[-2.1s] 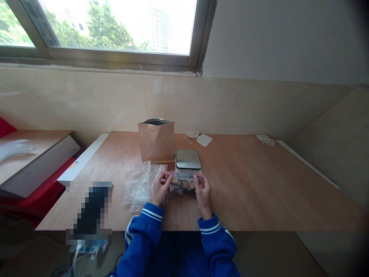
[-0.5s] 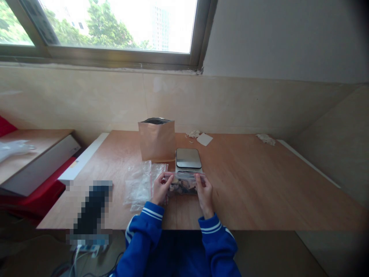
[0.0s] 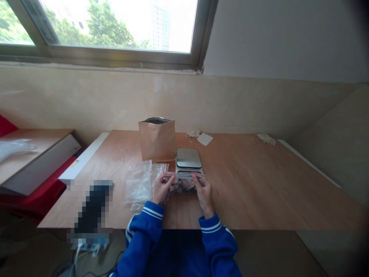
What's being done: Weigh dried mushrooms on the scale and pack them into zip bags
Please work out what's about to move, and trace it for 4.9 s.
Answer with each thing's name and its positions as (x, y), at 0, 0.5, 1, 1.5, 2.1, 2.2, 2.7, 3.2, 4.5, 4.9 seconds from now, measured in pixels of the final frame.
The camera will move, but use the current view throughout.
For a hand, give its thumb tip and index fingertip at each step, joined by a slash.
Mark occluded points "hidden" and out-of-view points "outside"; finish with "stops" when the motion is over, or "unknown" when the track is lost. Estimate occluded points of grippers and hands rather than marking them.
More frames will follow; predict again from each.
left hand: (175, 176)/(174, 175) (176, 177)/(176, 176) (177, 178)/(176, 177) (178, 178)/(178, 178) (179, 179)/(181, 179) (180, 179)/(182, 181) (181, 180)/(182, 182) (181, 180)/(182, 181) (167, 171)/(177, 177) (168, 170)/(180, 179)
right hand: (194, 175)/(192, 174) (191, 177)/(188, 176) (190, 178)/(188, 178) (187, 179)/(186, 180) (186, 180)/(185, 181) (185, 181)/(184, 181) (185, 182)/(184, 182) (184, 181)/(183, 182) (201, 174)/(192, 177) (202, 174)/(196, 180)

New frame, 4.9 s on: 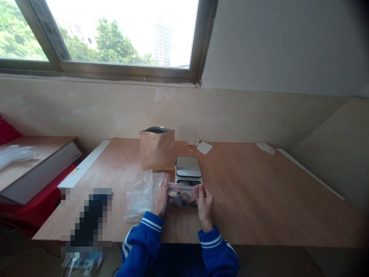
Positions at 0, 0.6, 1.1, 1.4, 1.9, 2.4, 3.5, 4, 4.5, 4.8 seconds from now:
clear zip bag filled with dried mushrooms: (183, 196) (218, 173) (219, 175) (216, 168) stops
brown kraft paper pouch: (158, 148) (158, 148) (158, 148) (158, 148) (158, 148) (157, 150) (162, 165) stops
left hand: (168, 179)/(179, 189) (168, 181)/(178, 191) (170, 185)/(179, 195) (158, 166)/(163, 162) (148, 144)/(150, 147) (147, 143)/(140, 139) (149, 167)/(151, 164) (147, 165)/(148, 161) stops
right hand: (201, 184)/(195, 190) (231, 158)/(228, 168) (209, 174)/(215, 168) (206, 167)/(211, 160) (161, 169)/(161, 149) (147, 137)/(153, 124) (157, 169)/(150, 163) (157, 167)/(149, 162) (160, 171)/(152, 164) (163, 179)/(153, 175)

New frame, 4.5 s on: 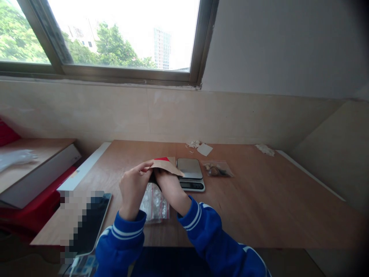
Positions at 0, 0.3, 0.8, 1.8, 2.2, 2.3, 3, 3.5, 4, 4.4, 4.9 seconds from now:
pale and brown dried mushroom pieces: hidden hidden hidden hidden hidden hidden hidden hidden hidden (201, 177) (196, 167)
left hand: (150, 168)/(151, 164) (150, 166)/(150, 164) (149, 164)/(151, 161) (151, 176)/(151, 172) (149, 176)/(148, 168) (149, 177)/(149, 168) (150, 181)/(150, 173) (150, 180)/(150, 173) (149, 177)/(149, 170) (147, 171)/(147, 166) (148, 173)/(147, 167)
right hand: (161, 173)/(153, 166) (165, 181)/(154, 177) (189, 165)/(190, 162) (154, 177)/(150, 170) (157, 178)/(152, 170) (159, 180)/(152, 171) (160, 183)/(155, 172) (164, 188)/(155, 175) (164, 193)/(158, 184) (206, 173)/(205, 174) (195, 163)/(194, 165)

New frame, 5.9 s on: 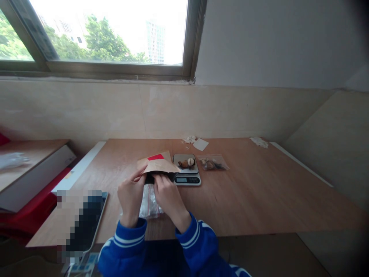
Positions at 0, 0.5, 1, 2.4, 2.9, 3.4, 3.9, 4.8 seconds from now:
brown kraft paper pouch: (157, 164) (157, 165) (157, 164) (158, 164) (158, 161) (151, 156) stops
handful of tan dried mushrooms: hidden hidden hidden (158, 177) (152, 168) (186, 150) (180, 156) (181, 158)
left hand: (144, 173)/(143, 166) (145, 176)/(144, 168) (145, 174)/(144, 167) (146, 168)/(147, 163) (145, 164)/(145, 160) (136, 145)/(137, 142) (135, 145)/(136, 144) (136, 147)/(138, 145)
right hand: (156, 182)/(151, 176) (156, 175)/(152, 167) unknown

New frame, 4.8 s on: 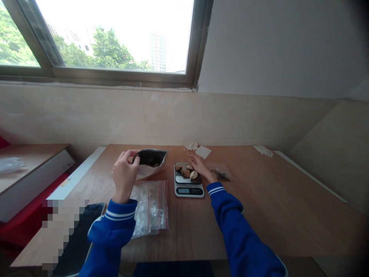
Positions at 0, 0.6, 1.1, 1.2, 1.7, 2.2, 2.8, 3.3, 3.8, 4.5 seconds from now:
brown kraft paper pouch: (150, 164) (150, 164) (152, 165) (152, 166) (154, 173) stops
left hand: (137, 155)/(139, 154) (137, 156)/(139, 154) (139, 159)/(141, 156) (141, 160)/(142, 157) (141, 179)/(139, 174) (149, 183)/(149, 180) (149, 181)/(148, 178) (151, 184)/(150, 180) (149, 182)/(148, 179) (146, 180)/(146, 177)
right hand: (188, 159)/(186, 158) (178, 168)/(176, 167) (190, 161)/(181, 159) (179, 169)/(168, 168) (154, 194)/(146, 189) (151, 181)/(141, 177) (154, 182)/(150, 175) (155, 184)/(148, 180) (156, 186)/(149, 184) (162, 187)/(158, 185)

